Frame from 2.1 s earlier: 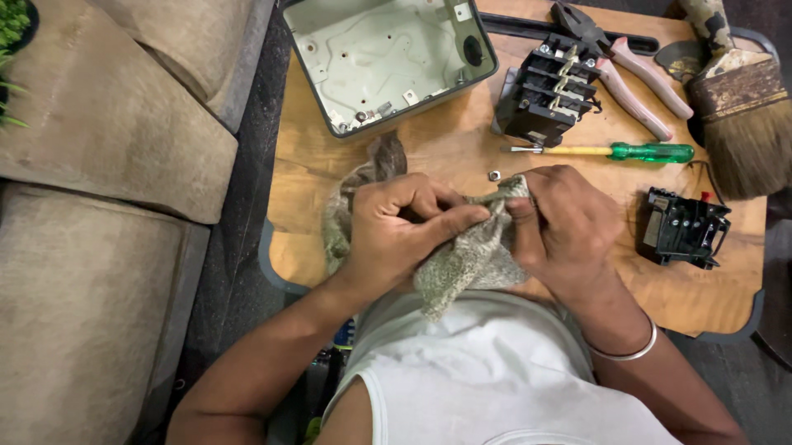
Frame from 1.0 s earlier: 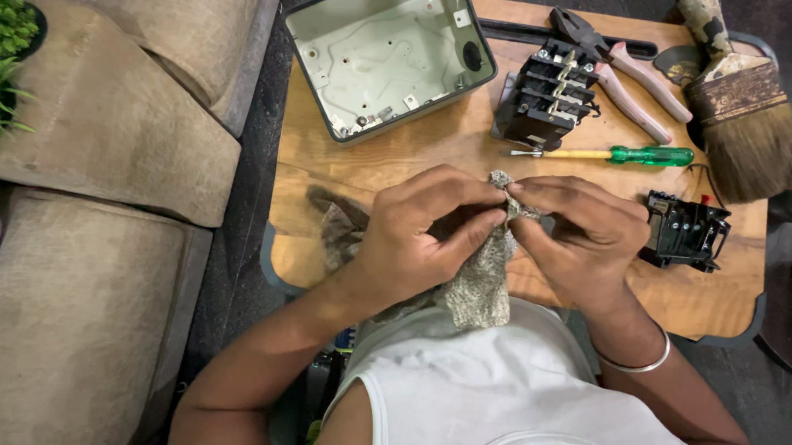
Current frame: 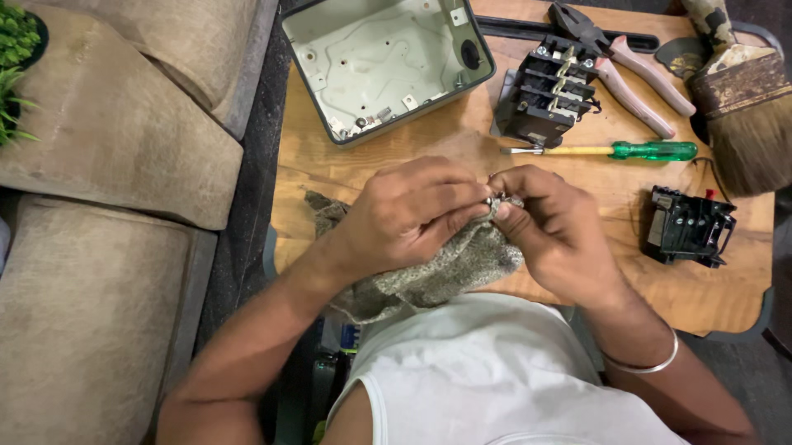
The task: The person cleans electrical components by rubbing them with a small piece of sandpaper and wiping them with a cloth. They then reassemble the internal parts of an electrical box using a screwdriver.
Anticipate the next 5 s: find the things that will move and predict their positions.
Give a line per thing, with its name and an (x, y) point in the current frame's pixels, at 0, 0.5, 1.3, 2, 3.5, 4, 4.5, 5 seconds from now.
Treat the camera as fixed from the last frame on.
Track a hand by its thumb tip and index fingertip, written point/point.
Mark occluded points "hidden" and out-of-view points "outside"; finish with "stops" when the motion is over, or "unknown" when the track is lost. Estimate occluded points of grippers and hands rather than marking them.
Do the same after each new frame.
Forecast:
grey speckled cloth: (433, 272) (427, 273) (432, 283) (442, 284) (442, 282) (438, 281) (423, 271) (365, 302)
small metal screw: (491, 203) hidden hidden hidden (497, 177) (501, 182) (503, 161) (526, 175)
left hand: (483, 215)/(483, 192) (485, 221)/(479, 192) (503, 200)/(494, 174) (488, 161)/(478, 174) (506, 198)/(491, 181) (507, 199)/(501, 176) (497, 179)/(502, 153) (511, 195)/(516, 163)
right hand: (495, 209)/(489, 192) (497, 206)/(497, 208) (528, 202)/(512, 175) (514, 177)/(512, 163) (501, 211)/(508, 189) (519, 201)/(524, 183) (490, 197)/(500, 168) (469, 229)/(451, 211)

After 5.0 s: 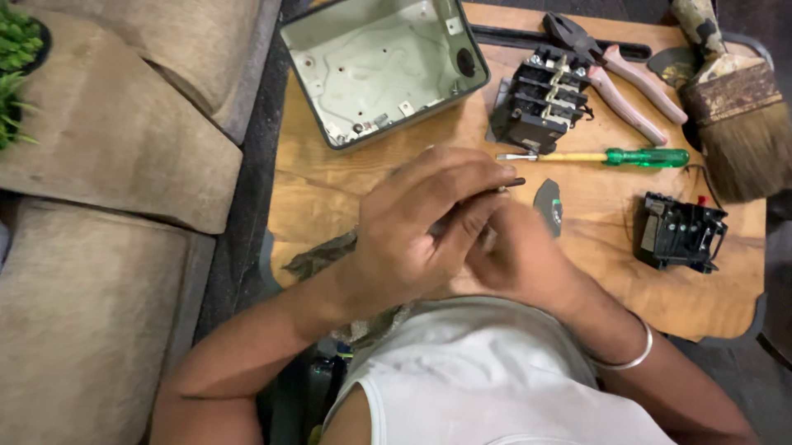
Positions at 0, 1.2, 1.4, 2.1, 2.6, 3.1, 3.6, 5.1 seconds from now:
grey speckled cloth: (359, 309) (408, 247) stops
small metal screw: (512, 183) (516, 179) (532, 173) (565, 187) (562, 194) (573, 188) (641, 147) (610, 85)
small metal clamp washer: hidden (557, 162) (565, 168) (571, 177) (565, 194) (574, 180) (642, 141) (611, 84)
black contactor block: (542, 101) (542, 101) (542, 101) (542, 101) (542, 101) (542, 101) (558, 96) (582, 115)
left hand: (498, 202)/(502, 171) (509, 192)/(511, 162) (524, 187)/(529, 158) (560, 204)/(563, 175) (563, 206)/(559, 185) (569, 215)/(565, 119) (550, 150)/(565, 23) (618, 102)/(602, 85)
right hand: (464, 237)/(446, 220) (573, 167)/(563, 153) (582, 175)/(575, 155) (576, 191)/(585, 168) (574, 199)/(572, 180) (592, 186)/(586, 173) (665, 142)/(656, 130) (630, 78)/(615, 81)

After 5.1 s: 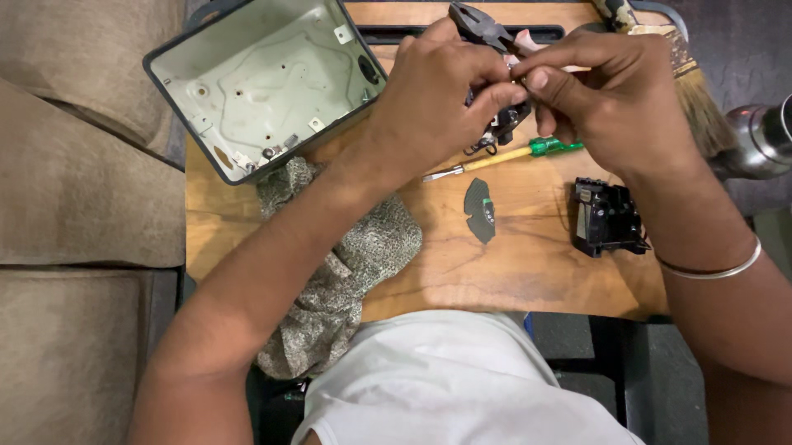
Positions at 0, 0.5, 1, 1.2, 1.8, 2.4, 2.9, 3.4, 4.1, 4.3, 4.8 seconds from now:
small metal screw: (515, 78) (520, 85) (495, 105) (492, 106) (493, 107) (499, 104) (496, 114) hidden hidden hidden hidden
green-handled screwdriver: (528, 150) (528, 150) (528, 150) (528, 150) (528, 150) (528, 150) (528, 150) (528, 150) (573, 123) (662, 66) (670, 23)
left hand: (524, 94)/(507, 79) (518, 96)/(507, 75) (478, 140)/(479, 112) (479, 147)/(481, 108) (480, 149)/(481, 105) (479, 141)/(481, 100) (482, 145)/(485, 101) (495, 122)/(490, 108) (498, 128)/(491, 105) stops
right hand: (532, 68)/(520, 73) (522, 88)/(526, 65) (512, 107)/(507, 94) (504, 104)/(508, 98) (503, 107)/(510, 98) (510, 108)/(519, 104) (521, 118)/(510, 108) (543, 105)/(531, 92) (635, 113)/(636, 94) (730, 54)/(704, 60) (725, 43)/(706, 31)

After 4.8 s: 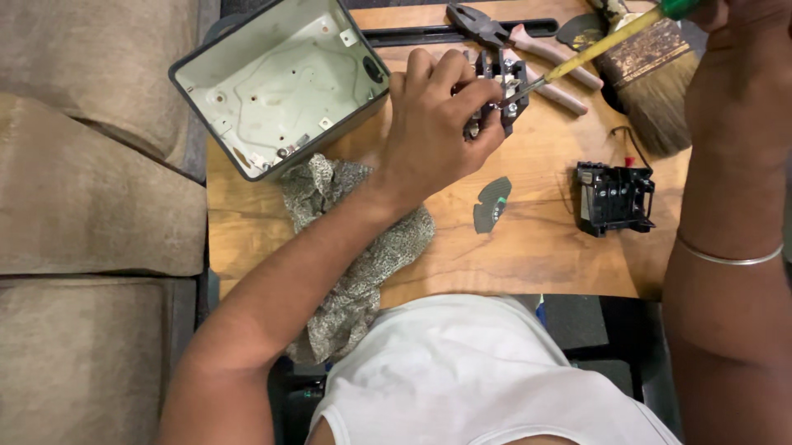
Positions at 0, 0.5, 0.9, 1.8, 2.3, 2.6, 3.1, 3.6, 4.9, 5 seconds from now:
black contactor block: (495, 95) (495, 94) (493, 96) (488, 98) (491, 115) (494, 120) (487, 123) stops
green-handled screwdriver: (660, 12) (629, 3) (584, 7) (577, 43) (574, 36) (554, 42) (541, 57) (548, 55) (546, 41) (538, 42)
left hand: (496, 117)/(496, 97) (496, 118)/(496, 95) (493, 120)/(496, 95) (508, 109)/(503, 91) (516, 102)/(510, 80) (525, 98)/(521, 71) (513, 91)/(517, 78) (524, 85)/(525, 69) (519, 65)/(525, 46) (516, 64)/(525, 52)
right hand: (716, 29)/(697, 19) outside outside (553, 28)/outside outside (534, 37)/outside (561, 15)/outside (558, 3)/outside (550, 7)/outside (549, 6)/outside

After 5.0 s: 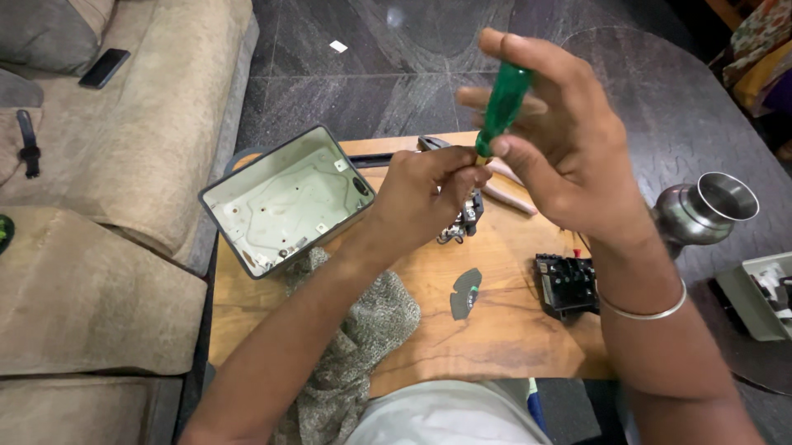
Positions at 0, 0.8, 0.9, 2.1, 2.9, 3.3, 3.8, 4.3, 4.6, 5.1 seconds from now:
green-handled screwdriver: (483, 153) (485, 156) (486, 153) (485, 154) (489, 150) (489, 149) (480, 156) (502, 145) (504, 146) (499, 151)
left hand: (479, 169)/(485, 161) (487, 176)/(492, 167) (491, 178)/(488, 169) (492, 180)/(485, 171) (494, 175)/(490, 161) (493, 175)/(490, 159) (485, 170)/(486, 164) (465, 225)/(468, 187) (465, 224)/(467, 195) (464, 218)/(462, 200)
right hand: (491, 131)/(524, 49) (490, 136)/(521, 44) (487, 132)/(534, 42) (475, 130)/(525, 43) (485, 128)/(528, 38) (491, 125)/(533, 45) (479, 127)/(516, 45) (548, 81)/(540, 60) (557, 77)/(546, 73) (549, 91)/(540, 79)

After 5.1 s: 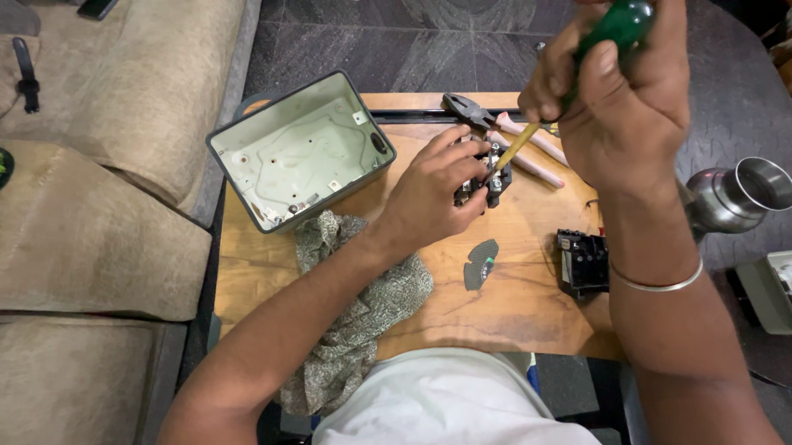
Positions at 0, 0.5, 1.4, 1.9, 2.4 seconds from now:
green-handled screwdriver: (540, 120) (533, 124) (531, 114) (527, 112) (507, 147)
left hand: (484, 193)/(484, 174) (481, 191)/(482, 175) (482, 188)/(480, 171) (482, 192)/(482, 149) (484, 191)/(483, 148)
right hand: (608, 52)/(596, 38) (585, 21)/(562, 43) outside/(588, 55) outside/(567, 57) outside/(534, 79)

